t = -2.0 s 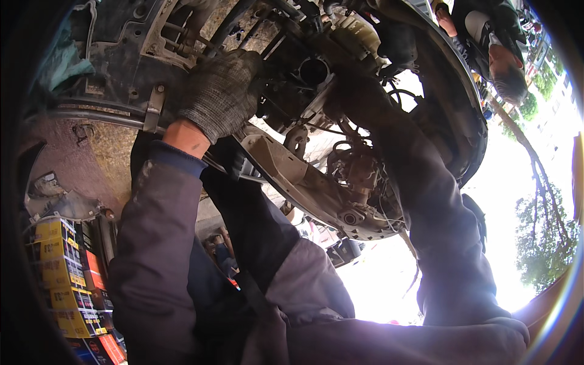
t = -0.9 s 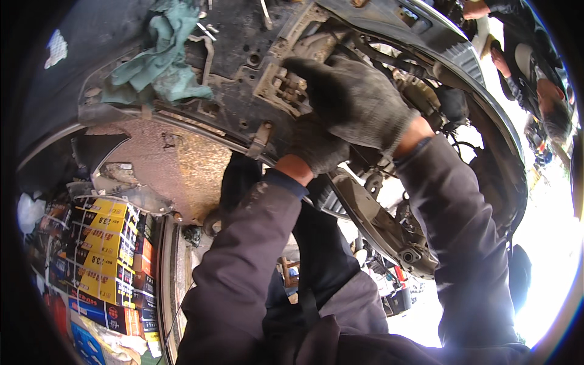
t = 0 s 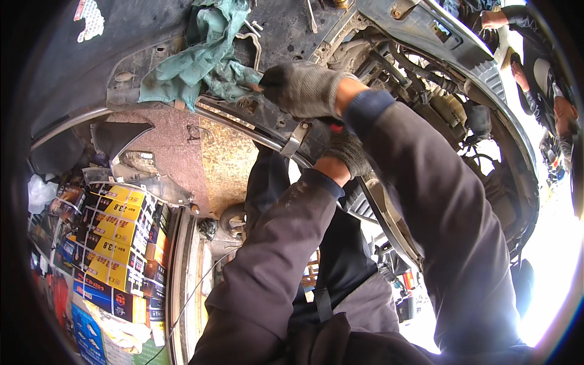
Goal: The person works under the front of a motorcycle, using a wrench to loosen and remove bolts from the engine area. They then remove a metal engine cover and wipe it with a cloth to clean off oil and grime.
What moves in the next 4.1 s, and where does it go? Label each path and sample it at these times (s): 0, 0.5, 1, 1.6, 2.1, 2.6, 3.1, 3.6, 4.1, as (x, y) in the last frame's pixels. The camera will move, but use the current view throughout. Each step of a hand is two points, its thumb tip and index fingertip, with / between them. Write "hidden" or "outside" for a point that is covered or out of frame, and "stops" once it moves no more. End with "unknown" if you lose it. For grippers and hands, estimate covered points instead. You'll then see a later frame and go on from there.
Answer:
scraper with black and red handle: (297, 107) (334, 102) (448, 145) hidden hidden hidden hidden hidden hidden
right hand: (272, 92)/(265, 88) (310, 87)/(312, 83) (448, 155)/(442, 131) (431, 150)/(424, 132) (433, 144)/(423, 134) (430, 154)/(424, 130) (423, 138)/(419, 125) (427, 148)/(424, 125) (430, 146)/(423, 111)

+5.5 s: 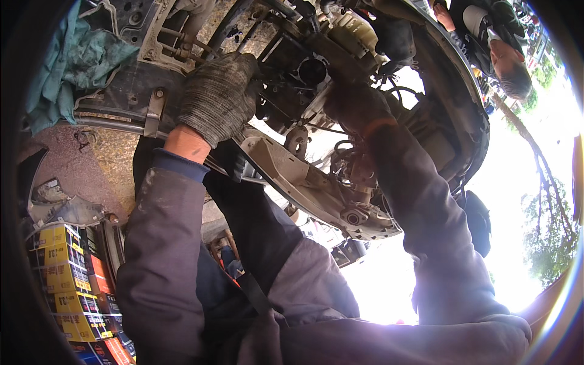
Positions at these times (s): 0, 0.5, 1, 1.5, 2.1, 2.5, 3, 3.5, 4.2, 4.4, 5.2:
left hand: (255, 82)/(247, 75) (257, 82)/(250, 74) (256, 82)/(250, 74) (256, 83)/(251, 73) (257, 81)/(249, 74) (256, 83)/(248, 74) (255, 84)/(250, 75) (253, 82)/(248, 74) (255, 83)/(251, 70) (256, 83)/(250, 70) (256, 77)/(248, 63)
right hand: (337, 94)/(333, 78) (336, 81)/(325, 53) (339, 87)/(329, 72) (337, 101)/(331, 82) (333, 83)/(329, 70) (317, 67)/(313, 47) (316, 58)/(311, 32) (319, 78)/(319, 63) (316, 72)/(315, 57) (321, 77)/(317, 61) (336, 77)/(331, 52)

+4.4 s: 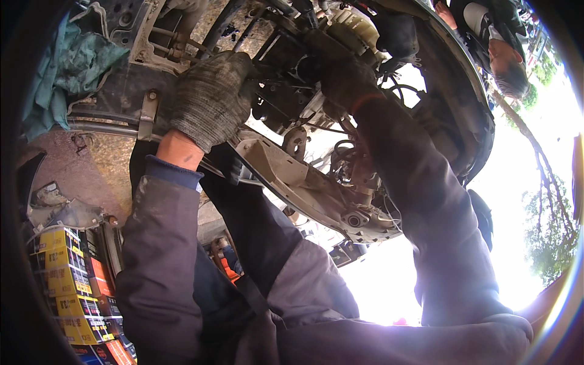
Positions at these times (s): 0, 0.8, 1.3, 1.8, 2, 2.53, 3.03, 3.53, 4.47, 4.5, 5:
left hand: (252, 82)/(246, 69) (252, 76)/(244, 62) (255, 72)/(248, 55) (250, 76)/(247, 53) (251, 73)/(245, 56) (250, 77)/(247, 54) (245, 91)/(244, 75) (249, 91)/(245, 77) (247, 95)/(245, 86) (247, 96)/(244, 87) (245, 99)/(243, 86)
right hand: (320, 75)/(316, 59) (336, 75)/(330, 49) (338, 78)/(328, 55) (345, 87)/(338, 63) (343, 84)/(334, 60) (338, 91)/(337, 67) (330, 95)/(321, 79) (327, 94)/(318, 74) (334, 98)/(323, 76) (340, 98)/(328, 76) (336, 99)/(332, 81)

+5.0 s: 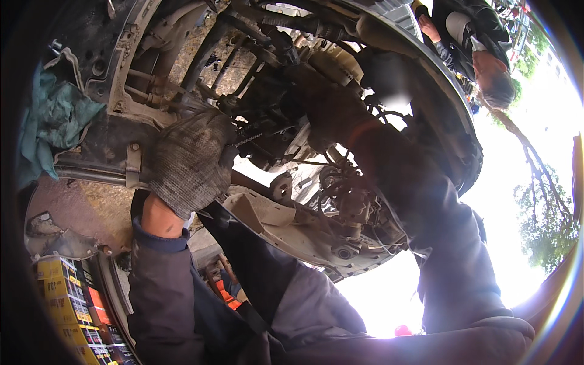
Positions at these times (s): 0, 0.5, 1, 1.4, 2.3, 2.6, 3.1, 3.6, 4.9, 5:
left hand: (228, 147)/(226, 133) (230, 141)/(228, 127) (234, 136)/(232, 114) (233, 137)/(232, 117) (232, 142)/(233, 126) (236, 142)/(238, 127) (238, 143)/(238, 128) (237, 143)/(236, 125) (232, 114)/(236, 91) (228, 112)/(234, 89)
right hand: (321, 132)/(316, 113) (316, 121)/(302, 105) (303, 114)/(297, 101) (315, 128)/(303, 98) (317, 131)/(312, 95) (318, 84)/(310, 70) (310, 117)/(303, 70) (313, 96)/(308, 73) (294, 76)/(290, 64) (294, 77)/(291, 65)

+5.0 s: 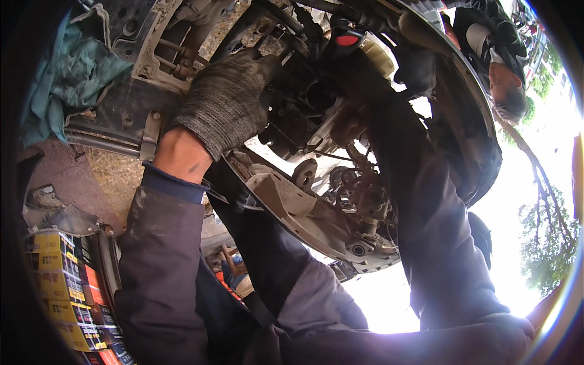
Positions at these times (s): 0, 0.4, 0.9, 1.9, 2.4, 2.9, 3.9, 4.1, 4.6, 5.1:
scraper with black and red handle: (338, 49) (360, 96) (317, 100) (346, 80) (358, 78) (335, 74) (382, 94) (370, 90) (354, 55) (67, 66)
left hand: (257, 93)/(266, 71) (228, 113)/(241, 92) (233, 116)/(240, 102) (241, 118)/(245, 103) (245, 116)/(250, 101) (241, 120)/(244, 105) (248, 93)/(259, 76) (249, 89)/(260, 75) (257, 95)/(261, 77) unknown
right hand: (323, 69)/(320, 58) (323, 99)/(315, 91) (283, 122)/(280, 95) (298, 86)/(293, 76) (305, 89)/(306, 80) (298, 80)/(302, 71) (335, 109)/(335, 103) (332, 100)/(335, 99) (320, 122)/(312, 104) (95, 152)/(100, 129)

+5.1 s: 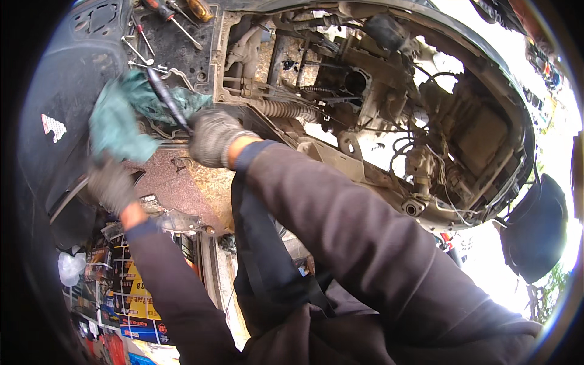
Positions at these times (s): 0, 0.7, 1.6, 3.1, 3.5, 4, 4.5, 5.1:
teal cleaning cloth: (132, 117) (195, 338) (323, 70) (333, 66) (291, 75) (296, 72) (293, 71) (301, 75)
scraper with black and red handle: (170, 102) (186, 77) (186, 77) (186, 77) (186, 77) hidden hidden hidden
left hand: (107, 154)/(100, 157) (169, 323)/(130, 267) (330, 86)/(314, 82) (334, 76)/(328, 68) (308, 70)/(309, 65) (313, 66)/(307, 62) (304, 67)/(294, 51) (314, 68)/(303, 62)
right hand: (197, 144)/(198, 134) outside (320, 76)/(317, 75) (432, 175)/(433, 154) (494, 233)/(494, 225) (484, 222)/(490, 217) unknown

